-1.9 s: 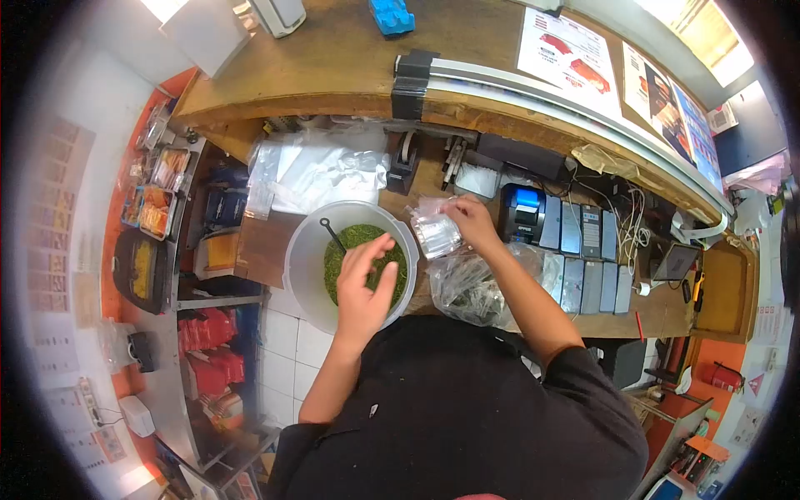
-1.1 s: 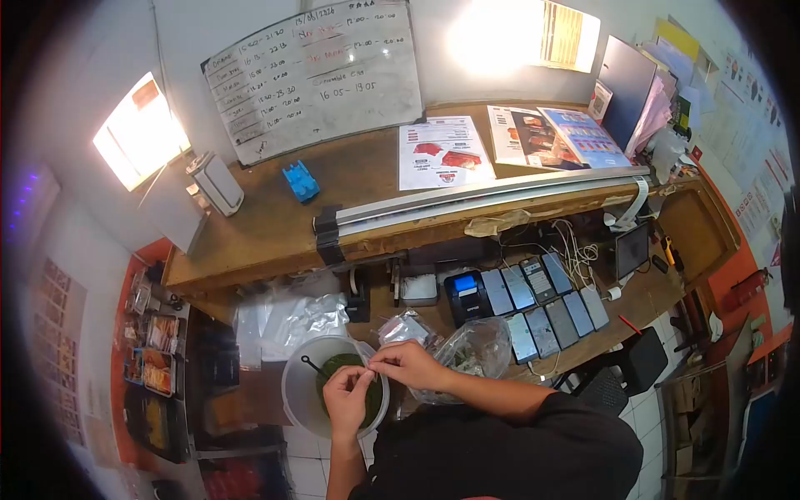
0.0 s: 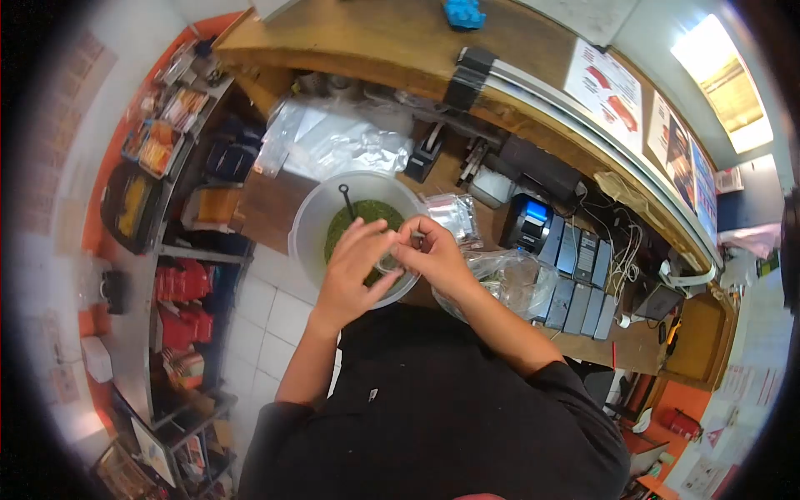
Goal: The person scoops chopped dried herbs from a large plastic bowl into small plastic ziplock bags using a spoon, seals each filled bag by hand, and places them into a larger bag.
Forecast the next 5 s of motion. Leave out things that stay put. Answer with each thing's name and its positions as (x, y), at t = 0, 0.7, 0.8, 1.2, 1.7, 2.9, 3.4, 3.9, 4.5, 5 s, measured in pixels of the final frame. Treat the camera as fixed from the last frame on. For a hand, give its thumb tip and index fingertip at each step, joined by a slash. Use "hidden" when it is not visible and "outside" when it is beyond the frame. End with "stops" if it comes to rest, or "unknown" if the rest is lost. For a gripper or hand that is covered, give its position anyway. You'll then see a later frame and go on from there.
black long-handled spoon: (350, 206) (335, 217) (338, 221) (353, 239) (408, 206) hidden hidden hidden hidden hidden
small clear ziplock bag: (390, 256) (263, 269) (263, 268) (265, 258) (304, 242) (370, 238) (377, 255) (470, 286) hidden hidden
left hand: (398, 273)/(397, 236) (283, 274)/(239, 246) (283, 275)/(241, 245) (287, 268)/(243, 237) (324, 257)/(285, 216) (354, 236)/(339, 215) (362, 243)/(350, 219) (415, 272)/(412, 234) (386, 253)/(392, 238) (377, 245)/(381, 233)
right hand: (400, 252)/(405, 243) (333, 232)/(346, 230) (338, 253)/(348, 251) (353, 229)/(353, 241) (420, 193)/(411, 200) (386, 223)/(385, 217) (385, 237)/(385, 233) (471, 284)/(471, 279) (443, 203)/(456, 207) (459, 200)/(456, 204)

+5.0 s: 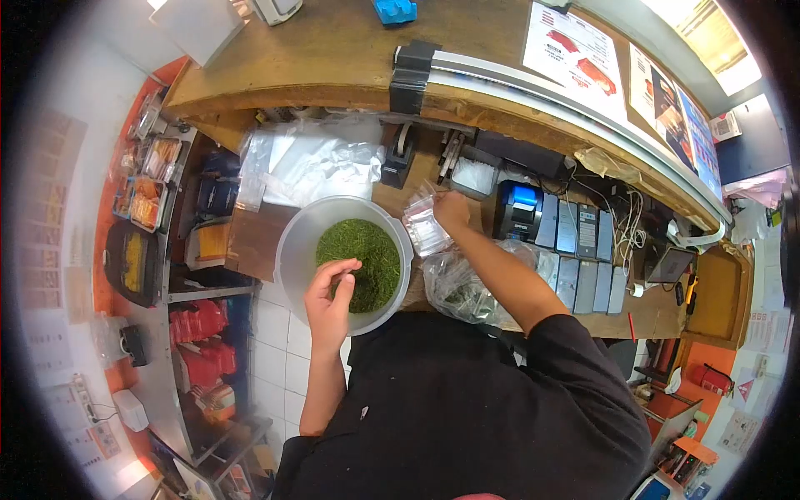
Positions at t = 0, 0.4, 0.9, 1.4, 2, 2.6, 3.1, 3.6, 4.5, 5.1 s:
black long-handled spoon: hidden (337, 319) hidden hidden hidden (342, 300) (356, 285) (353, 226) (377, 240) (378, 248)
small clear ziplock bag: (425, 201) (427, 274) (374, 253) (376, 257) (359, 274) (274, 292) (275, 301) (275, 291) (313, 266) (335, 265)
left hand: (350, 275)/(352, 263) (415, 279)/(418, 268) (379, 277)/(374, 272) (371, 282)/(363, 281) (357, 287)/(342, 272) (287, 303)/(241, 275) (287, 308)/(244, 279) (286, 301)/(243, 272) (330, 272)/(281, 241) (314, 274)/(294, 257)
right hand: (441, 199)/(439, 203) (437, 277)/(437, 275) (378, 278)/(385, 264) (379, 278)/(395, 276) (365, 261)/(373, 255) (345, 286)/(335, 285) (361, 295)/(369, 288) (340, 234)/(341, 242) (359, 249)/(353, 232) (348, 248)/(346, 241)

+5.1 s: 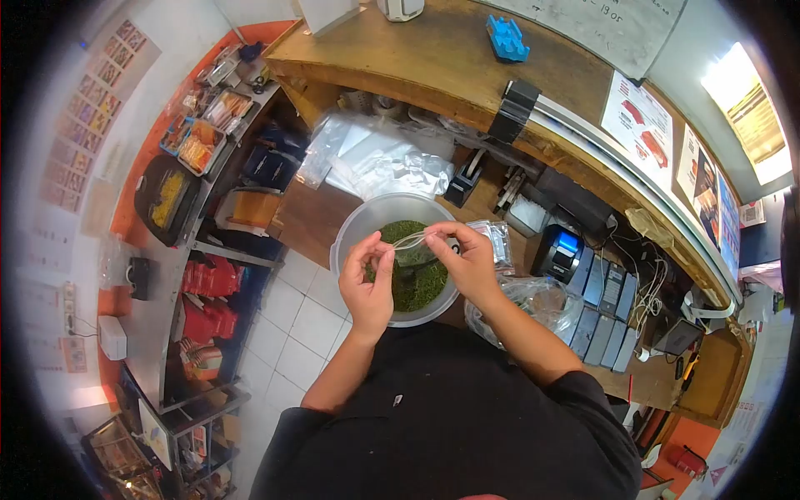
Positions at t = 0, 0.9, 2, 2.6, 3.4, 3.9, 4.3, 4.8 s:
black long-handled spoon: (455, 247) (449, 257) (449, 257) hidden hidden hidden hidden (406, 254)
small clear ziplock bag: (412, 251) (451, 290) hidden hidden hidden hidden hidden hidden
small clear ziplock bag: hidden hidden (481, 232) (498, 247) (478, 255) (463, 254) (433, 282) (339, 264)
left hand: (390, 254)/(377, 233) (434, 290)/(434, 254) (410, 264)/(398, 233) (482, 259)/(477, 257) (472, 270)/(472, 271) (448, 268)/(446, 265) (434, 303)/(444, 263) (356, 282)/(323, 234)
right hand: (430, 239)/(428, 233) (457, 286)/(457, 282) (488, 237)/(493, 241) (508, 246)/(508, 232) (471, 269)/(479, 269) (465, 258)/(478, 265) (436, 282)/(445, 278) (409, 243)/(405, 232)

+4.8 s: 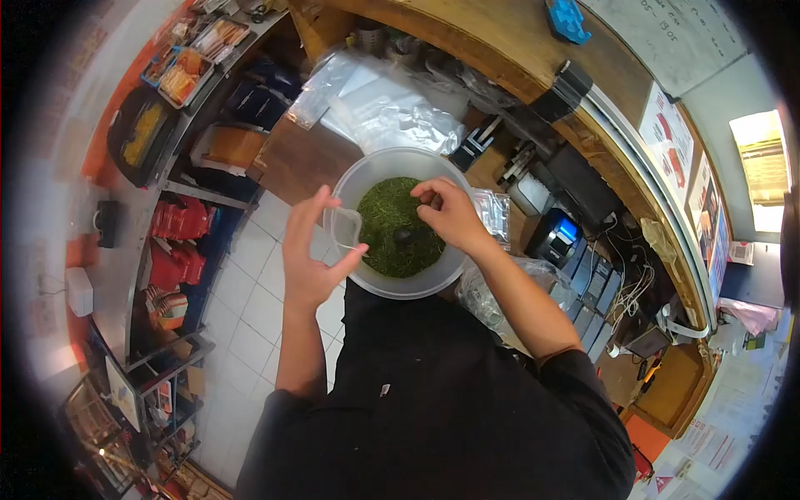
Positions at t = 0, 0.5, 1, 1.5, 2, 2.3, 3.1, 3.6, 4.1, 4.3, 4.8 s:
black long-handled spoon: (414, 219) (413, 222) (404, 253) (446, 222) (450, 209) (449, 218) (425, 272) stops
small clear ziplock bag: (345, 227) (313, 227) (322, 227) (360, 231) (405, 217) (397, 212) (432, 233) (445, 255) (506, 289) (524, 278) hidden
left hand: (361, 249)/(332, 189) (328, 243)/(285, 192) (335, 245)/(298, 188) (371, 250)/(342, 188) (415, 230)/(381, 169) (410, 223)/(367, 173) (405, 225)/(396, 194) (430, 243)/(428, 209) (478, 278)/(487, 247) (467, 256)/(470, 252) (457, 238)/(463, 231)
right hand: (419, 207)/(417, 194) (424, 223)/(424, 224) (416, 257)/(408, 257) (456, 231)/(447, 222) (464, 224)/(451, 204) (458, 229)/(453, 208) (450, 217)/(448, 213) (445, 245)/(446, 240) (510, 293)/(507, 288) (529, 288)/(528, 279) (474, 201)/(483, 206)

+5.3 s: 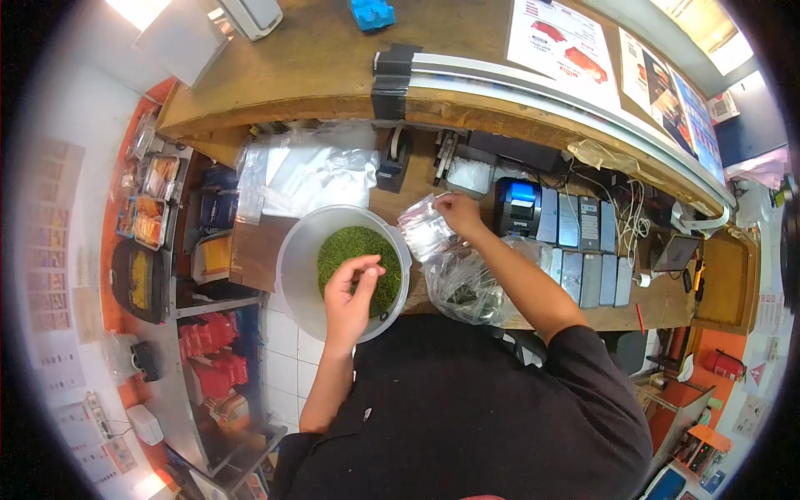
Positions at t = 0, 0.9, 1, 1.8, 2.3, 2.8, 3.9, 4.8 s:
black long-handled spoon: (381, 307) (381, 307) (381, 307) (381, 307) (381, 307) (363, 288) (358, 281) (367, 249)
small clear ziplock bag: (426, 210) (394, 264) (390, 268) (375, 258) (357, 291) (266, 308) (259, 305) (312, 275)
left hand: (374, 270)/(377, 259) (385, 275)/(382, 275) (388, 277)/(384, 275) (380, 288)/(374, 299) (362, 304)/(341, 270) (287, 312)/(236, 293) (279, 312)/(229, 294) (333, 284)/(279, 258)
right hand: (436, 204)/(437, 205) (404, 261)/(408, 248) (388, 283)/(390, 268) (379, 263)/(399, 244) (358, 281)/(370, 273) (371, 299)/(370, 289) (357, 283)/(353, 282) (362, 267)/(351, 255)

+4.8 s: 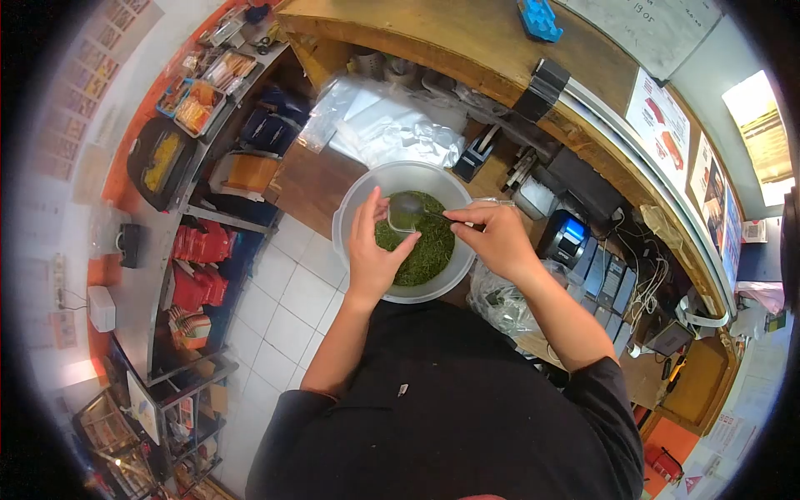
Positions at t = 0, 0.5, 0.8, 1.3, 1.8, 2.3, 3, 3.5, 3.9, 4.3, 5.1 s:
black long-handled spoon: (446, 217) (438, 242) (434, 254) (434, 254) (434, 254) (434, 254) (434, 254) hidden hidden hidden hidden
small clear ziplock bag: (402, 216) (404, 225) (425, 232) (441, 248) (498, 292) hidden hidden hidden hidden hidden hidden
small clear ziplock bag: hidden hidden hidden hidden hidden hidden (490, 211) (516, 222) (524, 223) (510, 220) (476, 246)
left hand: (415, 234)/(378, 185) (419, 232)/(381, 195) (402, 227)/(389, 202) (421, 239)/(411, 208) (474, 280)/(474, 238) (453, 240)/(459, 245) (450, 236)/(456, 231) (515, 223)/(518, 203) (513, 226)/(509, 223) (501, 240)/(498, 237) (467, 270)/(479, 227)
right hand: (457, 229)/(449, 214) (420, 239)/(421, 220) (441, 218)/(441, 215) (449, 234)/(449, 228) (503, 289)/(504, 286) (503, 220)/(507, 224) (496, 212)/(500, 215) (526, 228)/(529, 230) (525, 228)/(536, 220) (503, 241)/(505, 245) (473, 235)/(486, 232)

